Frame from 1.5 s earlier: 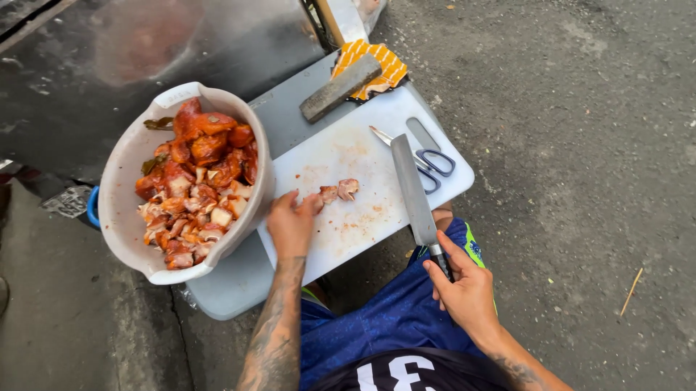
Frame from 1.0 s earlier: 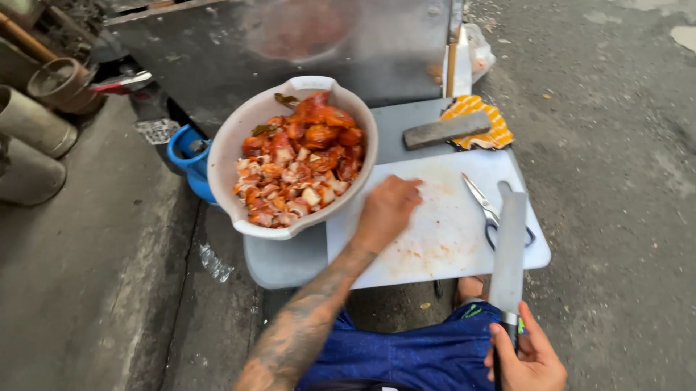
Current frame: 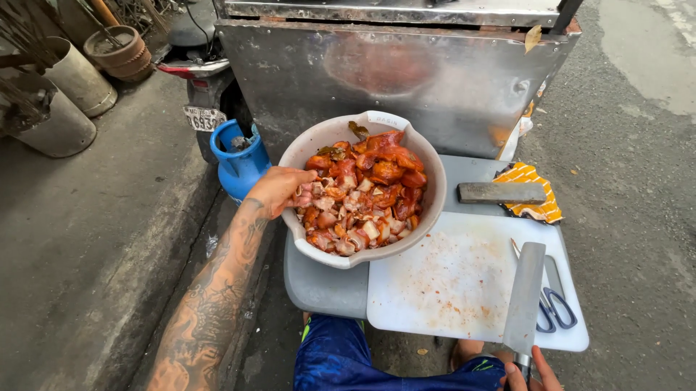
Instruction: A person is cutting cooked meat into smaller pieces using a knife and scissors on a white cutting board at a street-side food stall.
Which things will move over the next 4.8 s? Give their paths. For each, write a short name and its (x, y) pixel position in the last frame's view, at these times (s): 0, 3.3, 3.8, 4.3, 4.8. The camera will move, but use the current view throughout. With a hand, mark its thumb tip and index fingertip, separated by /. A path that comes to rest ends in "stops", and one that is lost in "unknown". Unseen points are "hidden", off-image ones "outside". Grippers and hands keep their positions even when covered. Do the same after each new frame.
large kitchen knife with black handle: (522, 320) hidden (525, 343) (509, 329) (493, 337)
red-glazed meat chunk with pale inside: hidden (311, 153) (465, 281) (459, 271) (473, 273)
left hand: (314, 181)/(306, 184) (321, 173)/(314, 155) (479, 275)/(462, 281) (440, 270)/(460, 263) (462, 276)/(472, 270)

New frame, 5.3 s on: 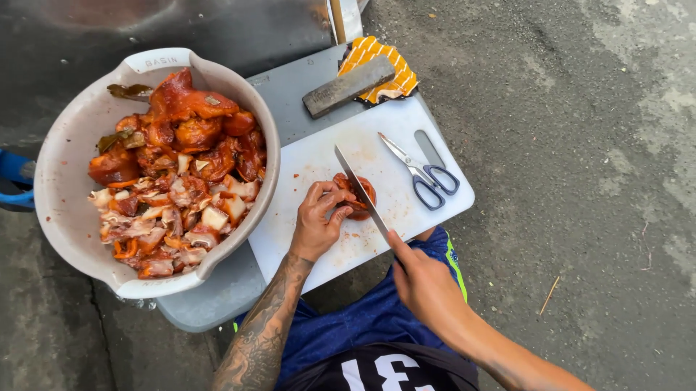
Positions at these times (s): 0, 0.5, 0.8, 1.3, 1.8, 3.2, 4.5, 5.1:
large kitchen knife with black handle: (373, 212) (377, 223) (354, 181) (397, 257) (422, 271) (346, 222) (339, 242) (379, 297)
red-glazed meat chunk with pale inside: (355, 195) (356, 193) (352, 188) (320, 203) (334, 213) (330, 224) (341, 211) (340, 221)
left hand: (347, 203)/(351, 195) (351, 202)/(351, 195) (349, 198)/(346, 192) (305, 215)/(312, 200) (331, 202)/(314, 186) (326, 232)/(321, 229) (328, 232)/(326, 226) (310, 225)/(308, 216)
right hand: (395, 268)/(388, 228) (399, 283)/(392, 248) (374, 238)/(369, 206) (429, 323)/(422, 285) (442, 331)/(450, 295) (364, 277)/(368, 247) (359, 296)/(358, 264) (411, 359)/(403, 316)

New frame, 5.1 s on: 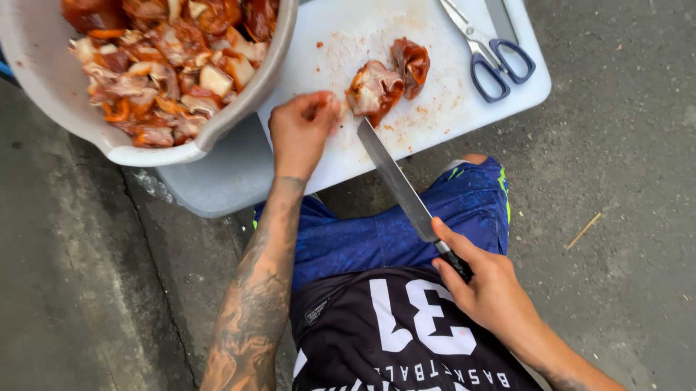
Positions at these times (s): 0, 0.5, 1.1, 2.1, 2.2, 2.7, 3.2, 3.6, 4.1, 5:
large kitchen knife with black handle: (409, 199) (381, 163) (356, 162) (404, 175) (411, 171) (426, 122) (376, 105) (397, 143) (404, 133) (376, 97)
red-glazed meat chunk with pale inside: (375, 91) (375, 91) (375, 91) (375, 91) (375, 91) (375, 91) (377, 86) (379, 84) (394, 64) (395, 81)
small meat slice with red skin: (335, 112) (312, 128) (315, 124) hidden hidden hidden hidden hidden hidden hidden
left hand: (333, 108)/(331, 98) (297, 120)/(289, 109) (312, 122)/(312, 114) (318, 134)/(317, 132) (320, 134)/(328, 128) (262, 80)/(271, 77) (360, 111)/(360, 105) (359, 108)/(360, 96) (377, 67)/(390, 58) (389, 70)/(397, 59)
right hand: (438, 266)/(435, 221) (403, 235)/(407, 192) (376, 222)/(377, 178) (423, 242)/(431, 194) (427, 239)/(440, 191) (433, 197)/(450, 150) (402, 177)/(401, 139) (432, 220)/(424, 174) (432, 202)/(425, 153) (390, 161)/(386, 122)

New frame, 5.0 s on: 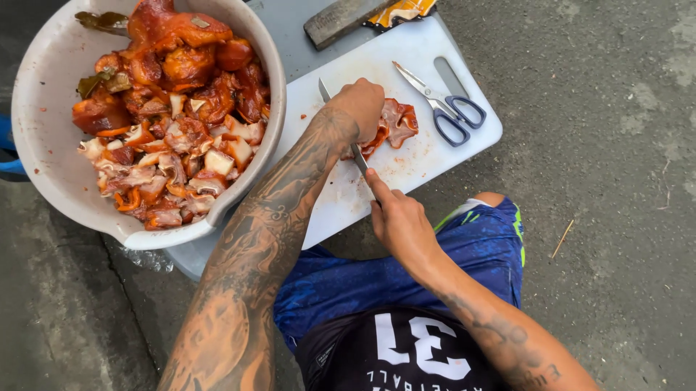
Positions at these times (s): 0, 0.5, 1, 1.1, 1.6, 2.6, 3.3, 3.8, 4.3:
large kitchen knife with black handle: (357, 154) (381, 201) (414, 246) (425, 253) (397, 200) (430, 213) (365, 136) (358, 153) (387, 199)
red-glazed meat chunk with pale inside: (371, 137) (374, 136) (364, 141) (364, 141) (364, 141) (364, 141) (360, 147) (364, 146) (367, 144)
left hand: (364, 129)/(369, 119) (366, 130)/(367, 119) (355, 129)/(351, 118) (361, 142)/(347, 145) (337, 152)/(331, 150) (268, 158)/(260, 153) (350, 161)/(349, 152) (347, 157)/(347, 152) (343, 157)/(346, 150)
right hand: (377, 206)/(369, 173) (405, 265)/(397, 229) (448, 307)/(437, 266) (455, 310)/(447, 270) (426, 262)/(422, 223) (457, 276)/(458, 236) (383, 199)/(386, 164) (385, 212)/(381, 180) (414, 257)/(408, 220)

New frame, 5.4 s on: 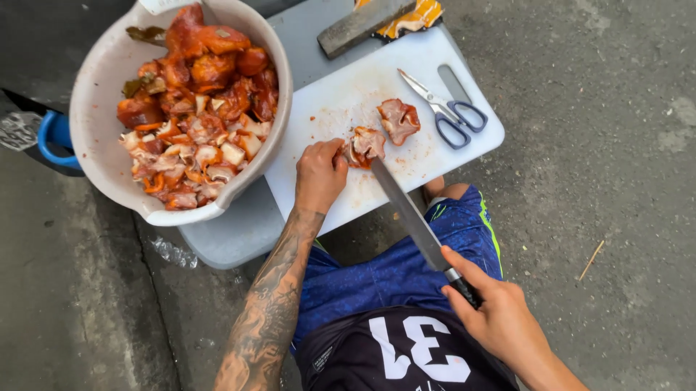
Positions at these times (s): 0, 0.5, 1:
large kitchen knife with black handle: (420, 230) (409, 201) (430, 218)
red-glazed meat chunk with pale inside: (364, 146) (344, 166) (330, 173)
left hand: (336, 158)/(341, 140) (316, 171)/(315, 164) (300, 173)/(303, 169)
right hand: (448, 292)/(443, 249) (426, 247)/(430, 212) (450, 271)/(454, 236)

